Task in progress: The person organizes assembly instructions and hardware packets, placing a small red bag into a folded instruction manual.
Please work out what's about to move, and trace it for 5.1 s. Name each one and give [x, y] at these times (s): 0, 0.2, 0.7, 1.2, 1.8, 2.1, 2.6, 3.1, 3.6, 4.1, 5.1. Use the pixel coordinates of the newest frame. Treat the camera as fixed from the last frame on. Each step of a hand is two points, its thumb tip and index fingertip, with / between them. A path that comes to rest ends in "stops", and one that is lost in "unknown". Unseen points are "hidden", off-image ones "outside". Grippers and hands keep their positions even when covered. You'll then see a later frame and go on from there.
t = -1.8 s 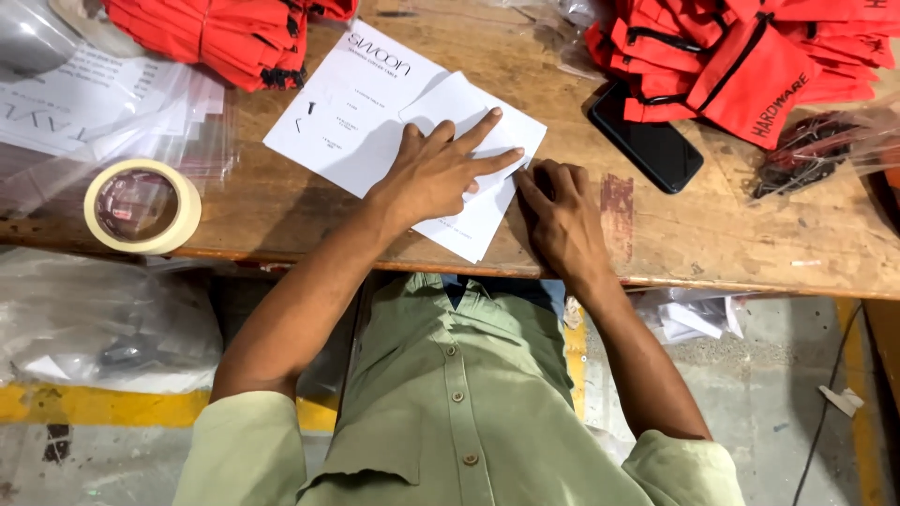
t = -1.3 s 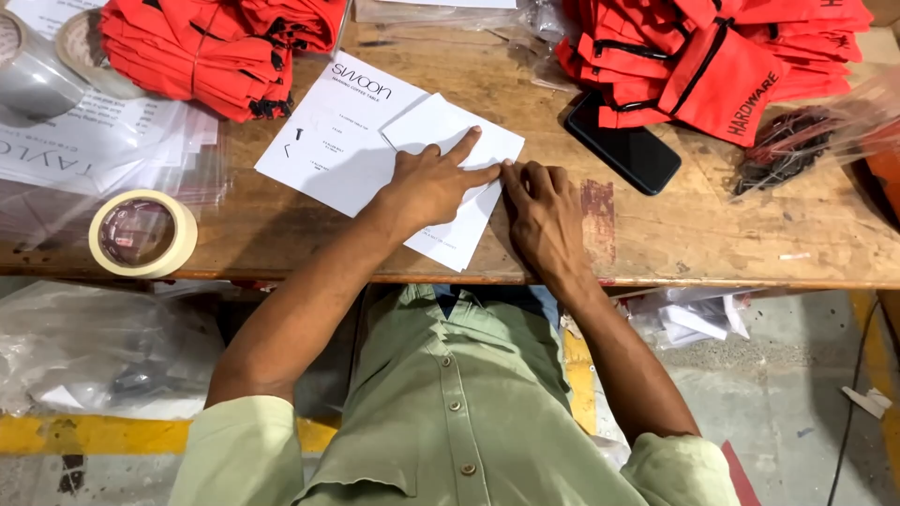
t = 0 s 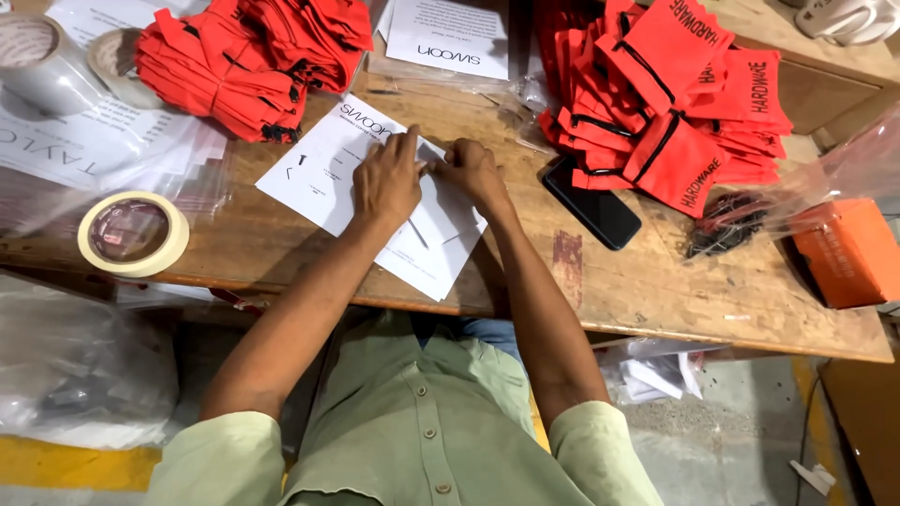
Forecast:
folded white instruction sheet: [436, 197] [427, 216] [413, 181] [430, 191] [425, 200] [409, 146] [417, 102] [509, 163] [534, 155] [507, 165] [507, 165]
red HARDWARE zip pouch: hidden hidden hidden hidden outside [438, 71] [432, 226] [421, 204] [431, 208] [428, 204] [459, 212]
left hand: [421, 168]/[416, 131] [416, 156]/[408, 149] [394, 131]/[381, 131] [412, 161]/[404, 164] [418, 165]/[408, 174] [374, 138]/[371, 138] [361, 126]/[360, 111] [459, 166]/[459, 143] [470, 216]/[486, 204] [481, 206]/[480, 196] [439, 260]/[472, 246]
right hand: [432, 167]/[453, 168] [429, 175]/[437, 174] [444, 162]/[446, 169] [453, 119]/[456, 107] outside [512, 65]/[509, 74] [485, 212]/[487, 199] [497, 204]/[525, 159] [544, 191]/[599, 145] [508, 212]/[495, 217] [503, 193]/[494, 208]

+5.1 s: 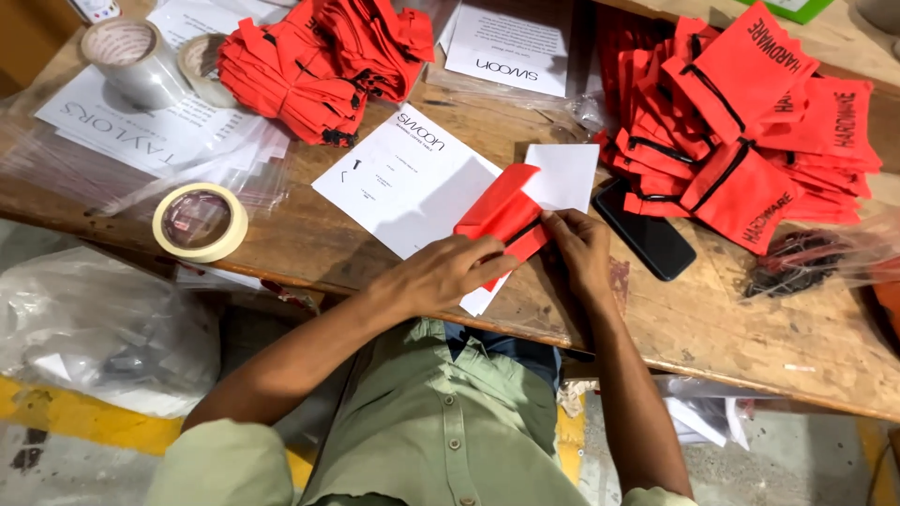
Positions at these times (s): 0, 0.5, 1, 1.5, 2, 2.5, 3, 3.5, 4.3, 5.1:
folded white instruction sheet: [561, 177] [620, 174] [563, 270] [548, 282] [554, 279] [549, 281] [528, 286] [526, 290] [526, 286] [513, 282]
red HARDWARE zip pouch: [503, 225] [472, 216] [465, 219] [467, 219] [468, 221] [467, 219] [465, 217] [470, 212] [471, 206] [465, 205]
left hand: [479, 270]/[513, 260] [507, 241]/[505, 218] [502, 243]/[491, 243] [498, 234]/[491, 238] [498, 231]/[498, 232] [503, 231]/[499, 231] [513, 238]/[506, 226] [514, 241]/[501, 243] [515, 247]/[518, 238] [515, 236]/[518, 228]
right hand: [550, 209]/[539, 223] [569, 218]/[569, 217] [578, 302]/[590, 272] [570, 307]/[582, 268] [582, 303]/[599, 268] [572, 306]/[587, 273] [549, 307]/[558, 275] [552, 272]/[556, 252] [531, 240]/[549, 233] [545, 297]/[538, 297]

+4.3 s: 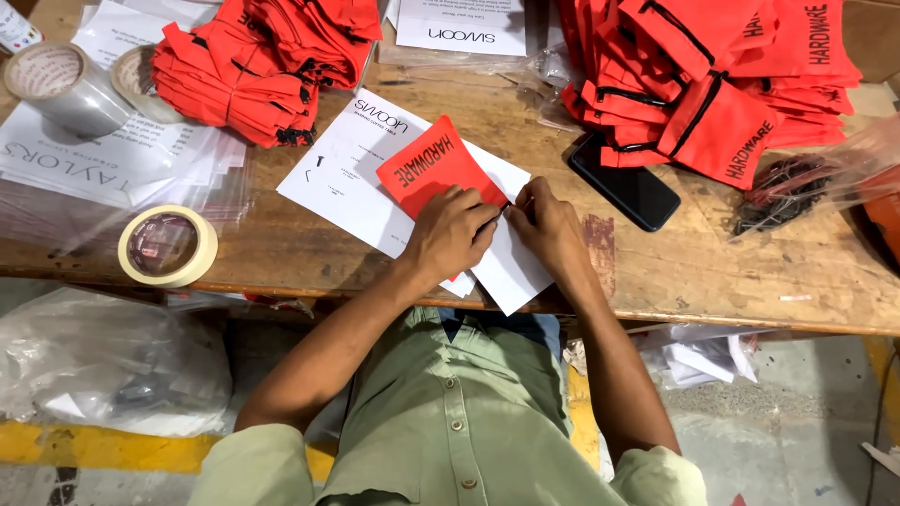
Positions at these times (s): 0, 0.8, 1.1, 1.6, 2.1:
folded white instruction sheet: [509, 261] [497, 260] [494, 251] [506, 229] [505, 224]
red HARDWARE zip pouch: [442, 187] [435, 188] [469, 183] [459, 178] [461, 187]
right hand: [509, 212]/[526, 201] [531, 269]/[525, 268] [527, 257]/[521, 260] [535, 245]/[530, 242] [517, 249]/[523, 227]

